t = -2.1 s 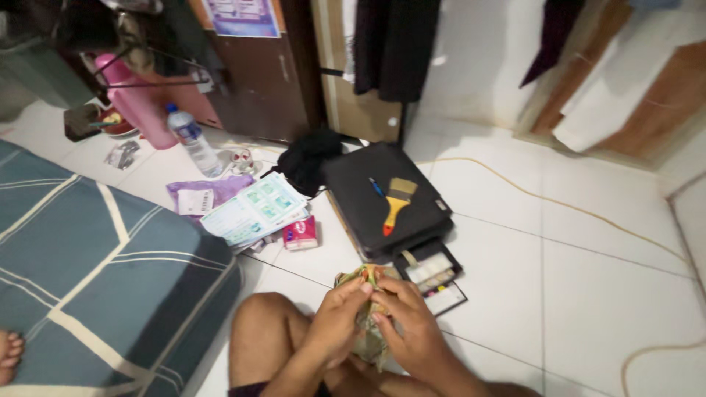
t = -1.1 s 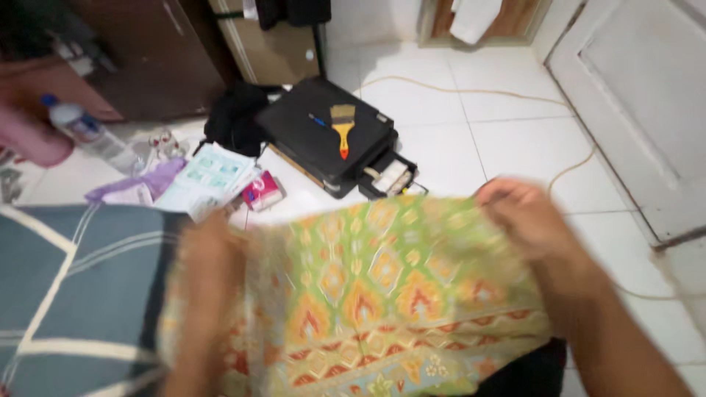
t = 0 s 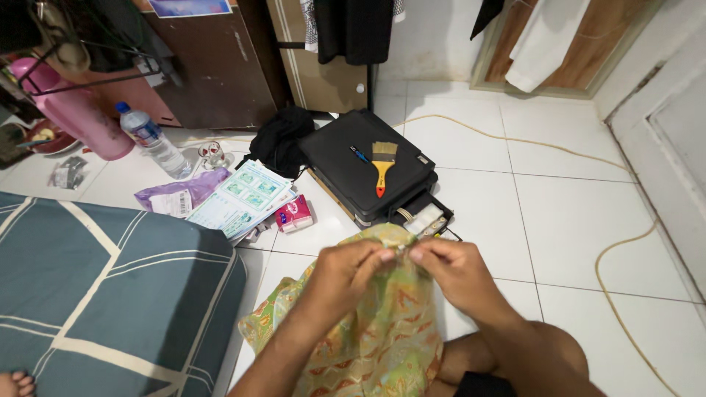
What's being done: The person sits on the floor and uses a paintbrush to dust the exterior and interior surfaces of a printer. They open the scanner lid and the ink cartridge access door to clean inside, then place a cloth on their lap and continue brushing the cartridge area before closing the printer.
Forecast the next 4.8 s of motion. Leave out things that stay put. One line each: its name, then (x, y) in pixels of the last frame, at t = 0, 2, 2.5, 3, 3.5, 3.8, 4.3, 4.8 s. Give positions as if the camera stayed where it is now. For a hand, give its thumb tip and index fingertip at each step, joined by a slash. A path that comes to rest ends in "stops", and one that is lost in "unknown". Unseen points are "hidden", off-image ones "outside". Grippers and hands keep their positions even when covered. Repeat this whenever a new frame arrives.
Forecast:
green and orange patterned cloth: (370, 325) (393, 349) (403, 337) (403, 337) (409, 343) (407, 362) (419, 339) (419, 339)
yellow paintbrush with red tip: (383, 165) (383, 165) (383, 165) (392, 149) (474, 185) (485, 217) (445, 233) (472, 215)
left hand: (386, 254)/(390, 253) (262, 380)/(263, 369) (388, 204)/(388, 200) (404, 212)/(406, 211) (418, 286)/(417, 265) (408, 311)/(398, 320) (420, 277)/(415, 275) (425, 247)/(414, 261)
right hand: (414, 253)/(408, 255) (643, 336)/(643, 324) (458, 210)/(452, 199) (394, 179)/(389, 176) (484, 198)/(488, 193) (484, 225)/(487, 222) (459, 241)/(459, 236) (489, 232)/(488, 232)

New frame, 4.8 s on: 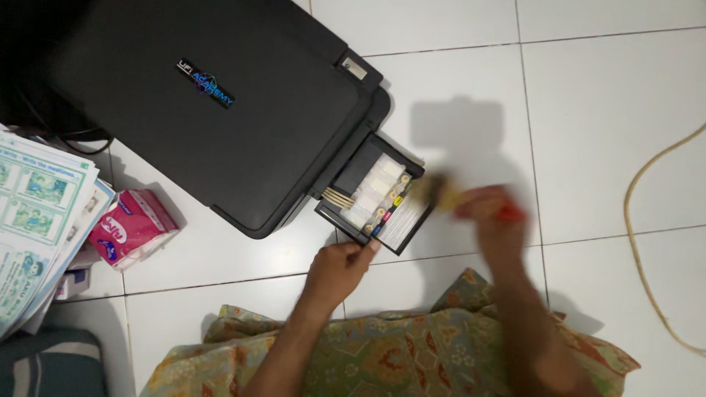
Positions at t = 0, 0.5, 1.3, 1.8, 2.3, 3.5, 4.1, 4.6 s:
yellow paintbrush with red tip: (455, 198) (461, 217) (425, 212) (444, 161) (441, 136) (469, 74) (435, 99) (485, 112)
left hand: (375, 247)/(362, 266) (365, 238)/(352, 254) (348, 230)/(341, 247) (349, 231)/(340, 249) (349, 229)/(341, 248) (347, 228)/(340, 246) (346, 225)/(340, 241) (347, 228)/(339, 240)
right hand: (481, 200)/(480, 198) (477, 225)/(475, 219) (440, 230)/(437, 221) (431, 188)/(441, 186) (438, 159)/(442, 154) (450, 95)/(456, 99) (453, 112)/(459, 105) (458, 131)/(465, 131)

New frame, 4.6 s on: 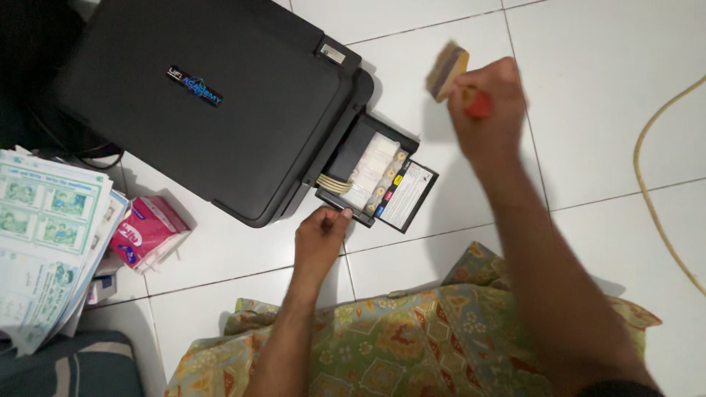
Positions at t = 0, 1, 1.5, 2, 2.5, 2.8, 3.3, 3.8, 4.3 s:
yellow paintbrush with red tip: (456, 77) (391, 213) (461, 167) (482, 196) (486, 170) (494, 170) (499, 174) stops
black printer ink tank unit with hinged lid: (368, 170) (363, 168) (351, 168) (354, 175) (354, 176) (362, 173) (373, 177) (380, 176) (382, 176)
left hand: (347, 214)/(341, 227) (363, 216)/(312, 199) (366, 216)/(307, 202) (356, 221)/(313, 203) (357, 223)/(311, 203) (367, 227)/(312, 198) (372, 233)/(312, 188) (363, 227)/(315, 183) (353, 219)/(316, 183)
right hand: (433, 100)/(440, 98) (430, 224)/(428, 215) (505, 152)/(498, 152) (504, 143)/(494, 143) (440, 168)/(447, 139) (453, 166)/(444, 144) (417, 189)/(424, 173) (428, 176)/(430, 153) (431, 174)/(429, 157)

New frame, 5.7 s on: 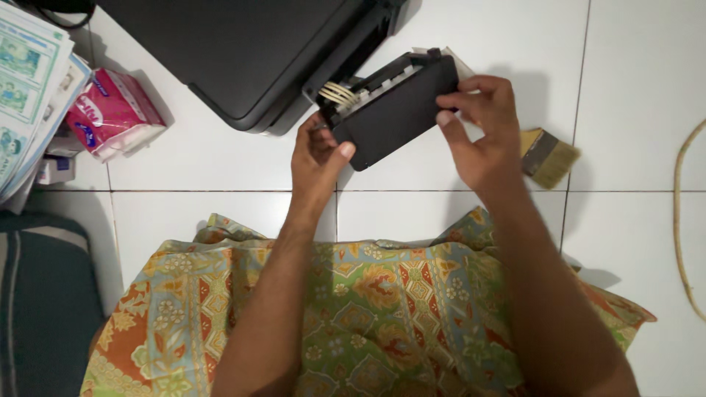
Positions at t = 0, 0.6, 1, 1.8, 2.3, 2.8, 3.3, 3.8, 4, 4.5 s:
black printer ink tank unit with hinged lid: (390, 108) (377, 79) (362, 74) (361, 71) (360, 73) (357, 75) stops
left hand: (350, 144)/(323, 115) (309, 112)/(330, 133) (305, 115)/(334, 128) (297, 119)/(333, 128) (297, 124)/(333, 129) (299, 129)/(333, 128) (305, 130)/(326, 124) stops
right hand: (445, 114)/(446, 94) (428, 84)/(442, 36) (418, 41)/(423, 24) (424, 35)/(421, 29) (426, 32)/(421, 35) (423, 33)/(419, 36) (424, 31)/(419, 34) (425, 33)/(420, 33) (423, 30)/(419, 32) (424, 31)/(426, 44)

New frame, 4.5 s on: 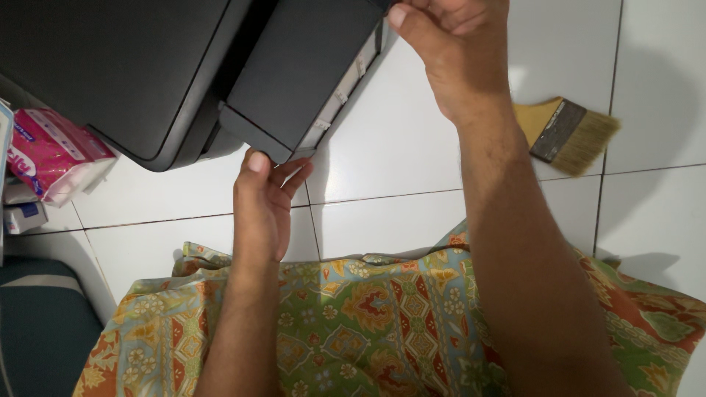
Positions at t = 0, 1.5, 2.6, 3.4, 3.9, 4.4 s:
right hand: (392, 9)/(395, 28) (388, 11)/outside (386, 11)/(381, 5) (388, 11)/(385, 7) (390, 12)/(386, 10) (398, 13)/outside

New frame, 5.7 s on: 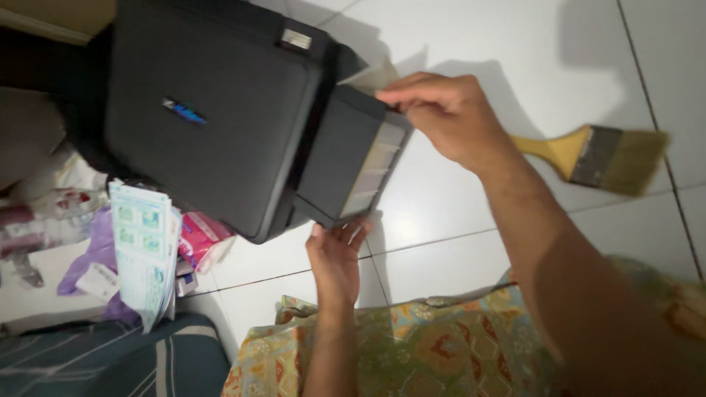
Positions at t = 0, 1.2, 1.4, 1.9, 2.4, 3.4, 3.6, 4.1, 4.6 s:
black printer ink tank unit with hinged lid: (353, 157) (355, 161) (355, 162) (355, 162) (353, 160) (371, 167) (370, 172) (375, 169) (377, 169)
left hand: (318, 226)/(341, 206) (326, 230)/(347, 206) (325, 231)/(346, 206) (321, 231)/(348, 208) (321, 231)/(349, 209) (389, 237)/(323, 206) stops
right hand: (407, 111)/(382, 96) (407, 110)/(382, 102) (405, 110)/(379, 103) (400, 109)/(376, 102) (398, 107)/(376, 102) (390, 135)/(404, 118) (397, 154)/(407, 122) (435, 168)/(418, 126) (439, 168)/(428, 127)

